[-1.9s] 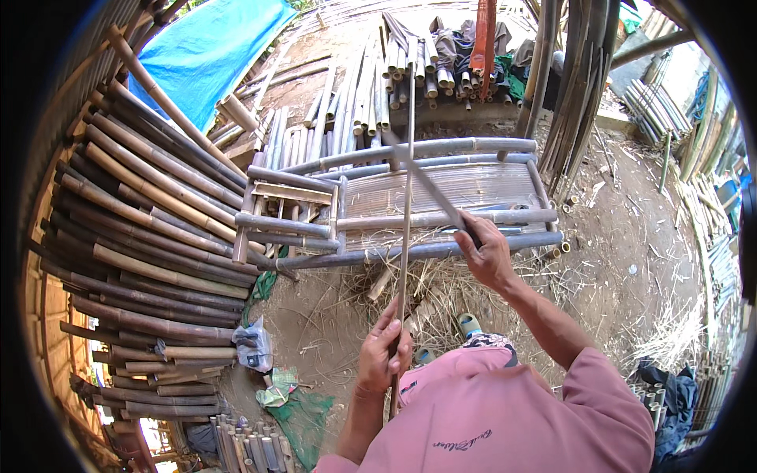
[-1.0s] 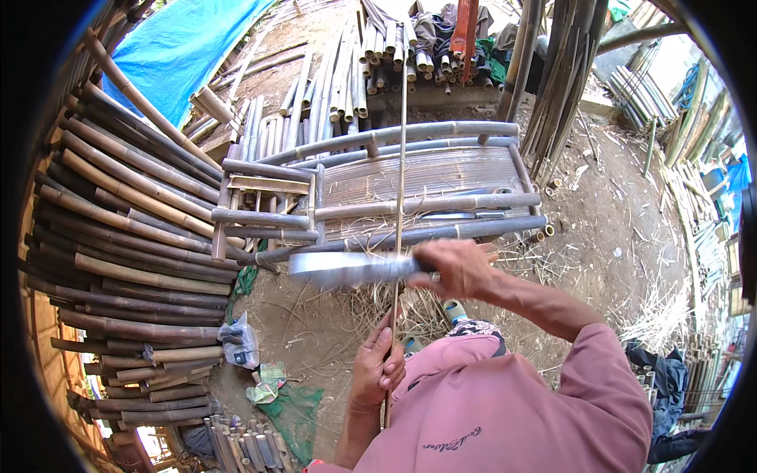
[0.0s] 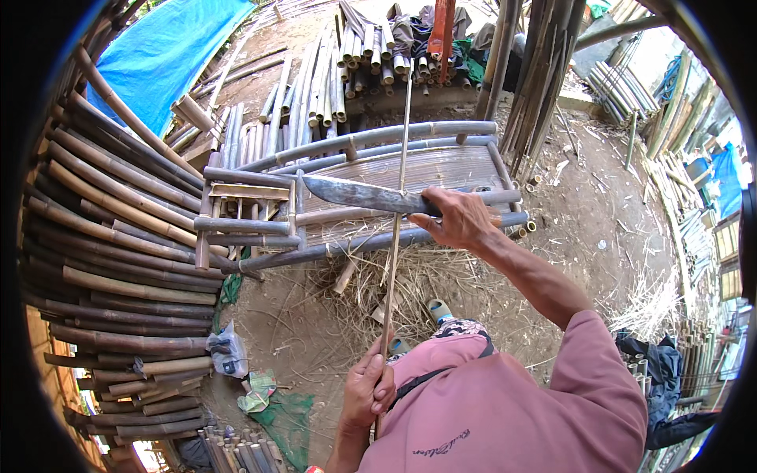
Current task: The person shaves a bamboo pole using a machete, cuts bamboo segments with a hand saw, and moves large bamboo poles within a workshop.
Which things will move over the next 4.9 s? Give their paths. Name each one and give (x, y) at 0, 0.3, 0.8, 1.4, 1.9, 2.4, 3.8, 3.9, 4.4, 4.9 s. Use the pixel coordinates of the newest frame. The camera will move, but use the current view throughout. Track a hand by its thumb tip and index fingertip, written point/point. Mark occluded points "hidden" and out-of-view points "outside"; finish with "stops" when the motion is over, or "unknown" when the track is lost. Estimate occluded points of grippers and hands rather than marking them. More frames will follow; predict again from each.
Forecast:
machete with wooden handle: (381, 199) (406, 149) (475, 89) (387, 205) (416, 162) (453, 114) (381, 192) (358, 256) (388, 197) (445, 116)
long thin bamboo strip: (395, 242) (415, 233) (390, 241) (401, 240) (416, 235) (432, 243) (376, 232) (385, 230) (397, 250) (424, 268)
left hand: (377, 360)/(391, 339) (382, 381)/(397, 360) (379, 379)/(386, 363) (388, 345)/(398, 337) (389, 370)/(398, 361) (378, 405)/(388, 397) (358, 322)/(374, 300) (363, 311)/(379, 287) (378, 363)/(386, 339) (369, 423)/(380, 409)
right hand: (415, 213)/(431, 202) (432, 192)/(448, 182) (486, 126)/(492, 133) (407, 254)/(420, 238) (433, 197)/(442, 197) (471, 151)/(478, 155) (418, 218)/(426, 203) (398, 262)/(412, 237) (414, 217)/(433, 203) (468, 140)/(481, 137)

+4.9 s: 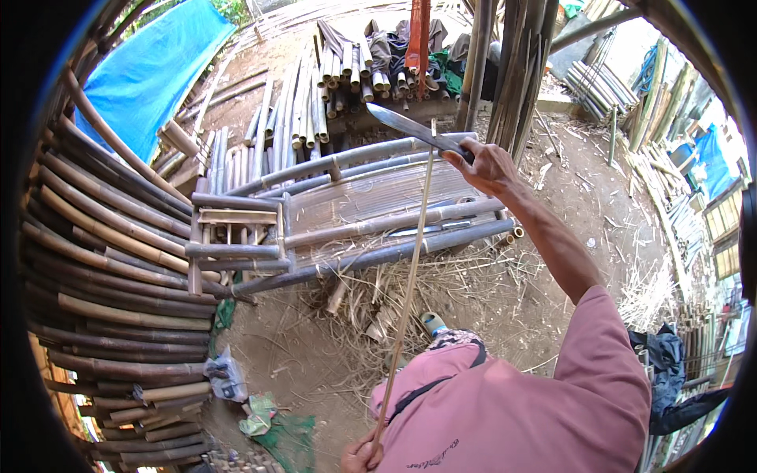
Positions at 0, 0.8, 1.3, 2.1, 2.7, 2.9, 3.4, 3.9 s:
machete with wooden handle: (420, 132) (481, 110) (475, 112) (408, 219) (445, 223) (439, 208) (379, 197) (351, 295)
long thin bamboo strip: (410, 284) (405, 280) (396, 282) (177, 368) (345, 326) (383, 301) (373, 285) (362, 302)
left hand: (368, 438)/(378, 423) (359, 435)/(367, 423) (357, 444)/(366, 443) (246, 360)/(242, 351) (296, 374)/(297, 364) (362, 374)/(362, 361) (375, 318)/(390, 310) (367, 321)/(373, 315)
right hand: (443, 155)/(456, 150) (465, 121)/(459, 130) (446, 133)/(449, 138) (400, 237)/(403, 246) (416, 241)/(416, 249) (409, 234)/(410, 244) (370, 237)/(378, 244) (374, 300)/(389, 278)

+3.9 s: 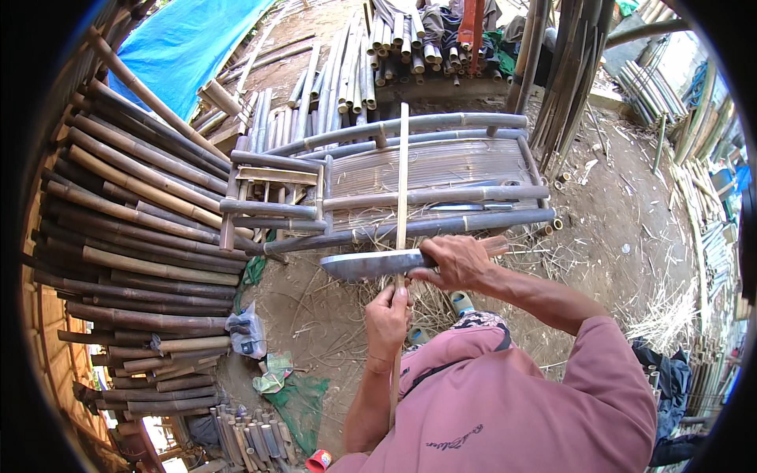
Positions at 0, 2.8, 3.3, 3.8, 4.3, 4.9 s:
machete with wooden handle: (390, 263) (543, 128) (536, 131) (533, 139) (529, 134) (570, 194)
long thin bamboo strip: (401, 272) (408, 118) (423, 138) (439, 127) (445, 125) (439, 117)
left hand: (403, 292)/(410, 286) (359, 94)/(370, 93) (395, 119)/(387, 119) (415, 116)/(410, 114) (421, 112)/(417, 112) (441, 117)/(439, 116)
right hand: (414, 271)/(431, 251) (545, 126)/(546, 127) (538, 130)/(539, 130) (541, 140)/(543, 140) (540, 134)/(541, 135) (568, 195)/(574, 199)

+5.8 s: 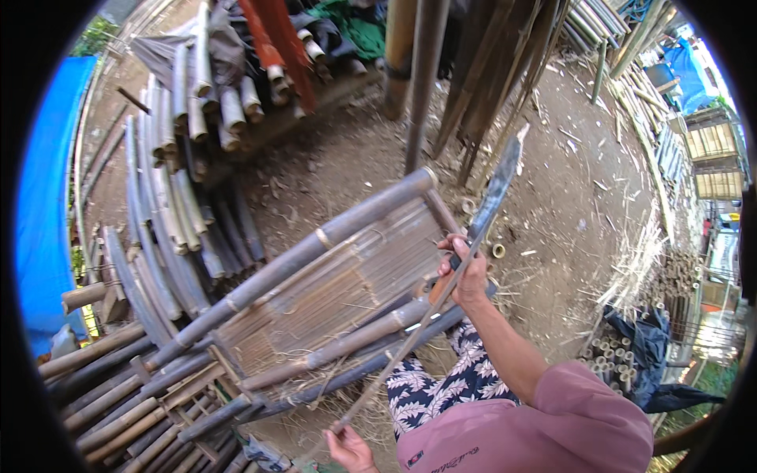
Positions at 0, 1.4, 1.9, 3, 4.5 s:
machete with wooden handle: (485, 215) (269, 318) (324, 276) (583, 269) hidden
long thin bamboo strip: (423, 322) outside outside (293, 339) hidden
left hand: (324, 433)/(327, 426) (352, 449)/(363, 424) (390, 456)/(399, 431) (309, 326)/(300, 326) (137, 394)/(146, 374)
right hand: (457, 242)/(451, 235) (351, 347)/(369, 314) (393, 323)/(399, 299) (577, 261)/(558, 242) (241, 334)/(236, 327)

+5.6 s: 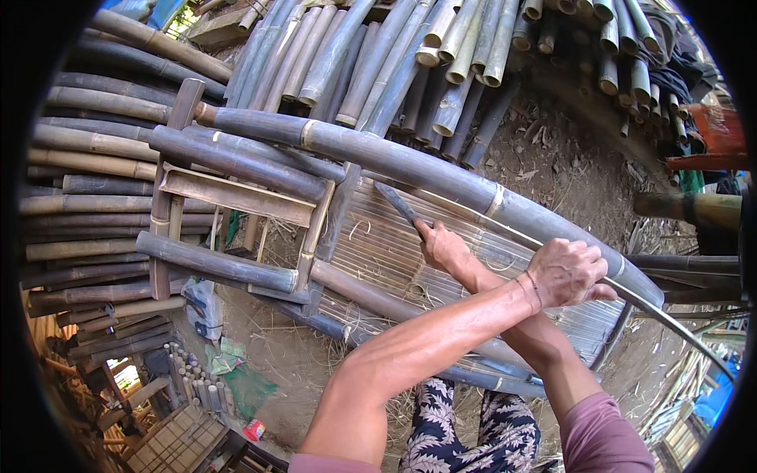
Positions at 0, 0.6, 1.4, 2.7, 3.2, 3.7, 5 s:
machete with wooden handle: (406, 210) (403, 202) (546, 384) (521, 270) stops
long thin bamboo strip: (568, 266) (553, 254) (531, 242) (569, 279) stops
thick brownish bamboo pole: (414, 317) (414, 317) (414, 317) (477, 281) (533, 269) stops
left hand: (611, 304)/(588, 277) (609, 280)/(583, 263) (524, 244)/(510, 231) (329, 451)/(326, 448) (357, 322)/(329, 309) (378, 450)/(372, 445) (382, 417)/(377, 410)
right hand: (429, 238)/(418, 220) (424, 232)/(414, 217) (530, 417)/(542, 398) (521, 332)/(532, 305) (469, 316)/(478, 292) (393, 432)/(390, 421) (492, 394)/(503, 382)

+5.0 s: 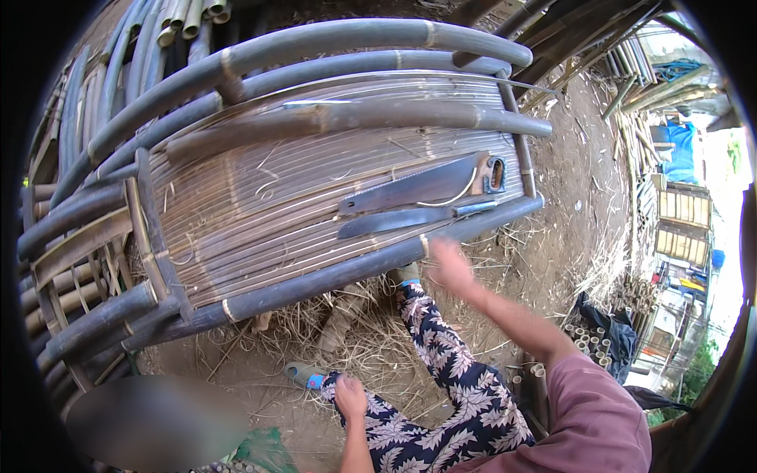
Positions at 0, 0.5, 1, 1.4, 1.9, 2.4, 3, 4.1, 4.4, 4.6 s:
short bamboo segment: (261, 322) (261, 322) (261, 322) (261, 322) (261, 322) (261, 322) (261, 322) (223, 355) (314, 330) (380, 324)
left hand: (354, 378)/(345, 375) (385, 230)/(389, 237) (400, 283)/(400, 285) (390, 468)/(394, 472) outside/(425, 472) (313, 467)/(322, 469) (313, 467)/(292, 468) (326, 466)/(307, 467) outside outside
right hand: (433, 264)/(433, 242) (487, 202)/(490, 186) (491, 220)/(489, 200) (492, 212)/(491, 192) (481, 226)/(475, 208) (509, 325)/(512, 312) (274, 328)/(294, 325) (250, 375)/(243, 352) (349, 351)/(343, 328) (405, 351)/(411, 328)

